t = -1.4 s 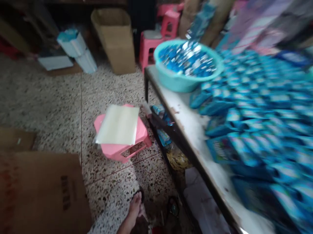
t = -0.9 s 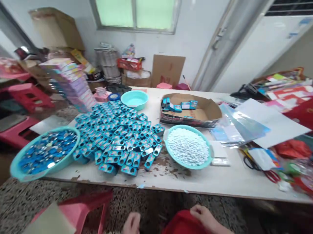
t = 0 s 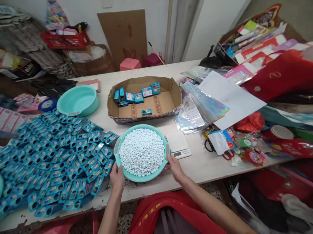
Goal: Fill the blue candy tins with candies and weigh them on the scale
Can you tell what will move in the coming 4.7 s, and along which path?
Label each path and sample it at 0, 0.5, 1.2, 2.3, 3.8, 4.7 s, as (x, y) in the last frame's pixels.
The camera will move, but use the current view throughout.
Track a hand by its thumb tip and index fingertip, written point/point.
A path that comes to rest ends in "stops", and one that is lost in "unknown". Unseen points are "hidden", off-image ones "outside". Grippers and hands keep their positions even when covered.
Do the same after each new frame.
turquoise basin of white candies: (142, 153) (145, 159) stops
blue candy tin: (147, 112) (147, 112) (147, 108) (152, 155) (168, 151) (150, 155)
left hand: (121, 164)/(118, 159) (124, 168)/(119, 161) (148, 148)/(148, 150) (140, 136)/(143, 142) (154, 146)/(152, 141) (137, 141)/(138, 145)
right hand: (167, 153)/(166, 159) (173, 131)/(176, 125) (151, 112)/(153, 109) (156, 159)/(155, 153) (171, 155)/(171, 148) (155, 158)/(152, 152)

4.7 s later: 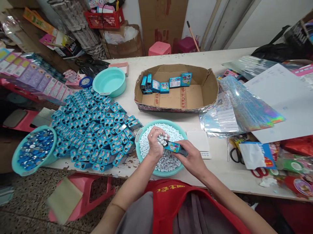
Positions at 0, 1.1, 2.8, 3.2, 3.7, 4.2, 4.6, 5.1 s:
blue candy tin: (173, 147) (173, 146) (184, 134) (206, 141) (206, 137) (201, 139) stops
pair of blue candy tins: (146, 82) (146, 82) (146, 82) (146, 80) (161, 92) (183, 156) (201, 157) (186, 153)
left hand: (161, 130)/(161, 134) (164, 122)/(165, 130) (150, 90)/(146, 87) (153, 84)/(147, 79) (162, 96)/(159, 92) (177, 143)/(177, 143) (172, 145)/(169, 135) (167, 138)/(167, 140)
right hand: (175, 151)/(174, 144) (176, 150)/(175, 144) (187, 138)/(189, 132) (207, 143)/(210, 139) (206, 140)/(209, 137) (185, 163)/(187, 151) (205, 155)/(203, 151) (181, 154)/(187, 150)

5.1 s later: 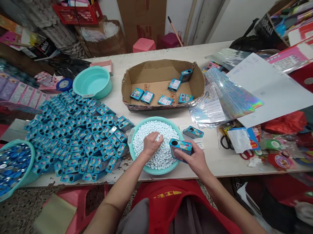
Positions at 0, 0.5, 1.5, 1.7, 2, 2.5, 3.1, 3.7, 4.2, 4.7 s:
pair of blue candy tins: (181, 148) (164, 149) (168, 143) (169, 143) (169, 142) (169, 140) (179, 142) (168, 145) (167, 141) (170, 140)
left hand: (161, 135)/(161, 137) (151, 129)/(153, 134) (156, 120)/(158, 129) (157, 119)/(160, 127) (158, 119)/(161, 129) (150, 121)/(157, 126) (165, 136)/(162, 134) (156, 127)/(158, 130) (157, 124)/(157, 126) (157, 120)/(157, 122)
right hand: (176, 150)/(181, 144) (161, 151)/(163, 144) (164, 145)/(167, 139) (164, 145)/(167, 139) (163, 144)/(166, 138) (164, 145)/(168, 137) (175, 146)/(179, 138) (164, 148)/(166, 141) (163, 144)/(166, 138) (163, 142)/(166, 135)

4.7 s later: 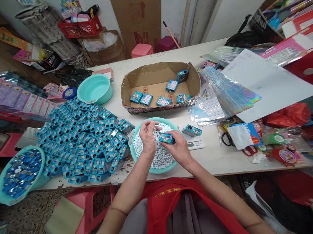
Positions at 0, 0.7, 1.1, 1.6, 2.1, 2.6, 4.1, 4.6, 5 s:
pair of blue candy tins: (166, 138) (166, 136) (162, 137) (163, 137) (175, 140) (168, 143) hidden hidden hidden
left hand: (153, 121)/(153, 122) (154, 117)/(154, 120) (154, 117)/(153, 120) (150, 118)/(151, 119) (163, 135)/(161, 136) (151, 125)/(152, 129) unknown
right hand: (161, 141)/(164, 134) (160, 140)/(162, 133) (157, 140)/(160, 132) (159, 142)/(162, 135) (171, 145)/(175, 137) (166, 146)/(169, 140) unknown

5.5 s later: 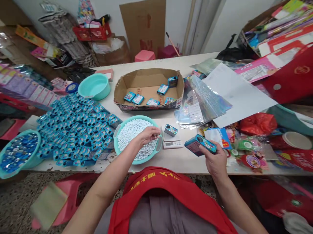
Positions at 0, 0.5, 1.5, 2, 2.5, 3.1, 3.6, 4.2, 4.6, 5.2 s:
pair of blue candy tins: (200, 145) (198, 140) (198, 135) (197, 136) (198, 137) (200, 137) (200, 137) (198, 137) stops
left hand: (162, 133)/(160, 132) (167, 128)/(171, 128) (141, 134)/(142, 132) (138, 129)/(137, 130) (165, 127)/(170, 129) (166, 125)/(170, 125) (163, 126)/(164, 127) (177, 133)/(175, 132) (168, 127)/(168, 128) (141, 133)/(143, 132)
right hand: (200, 147)/(207, 141) (197, 139)/(201, 136) (197, 135)/(203, 133) (196, 135)/(201, 133) (198, 136)/(202, 134) (199, 137)/(204, 135) (199, 136)/(204, 135) (197, 136)/(202, 135) stops

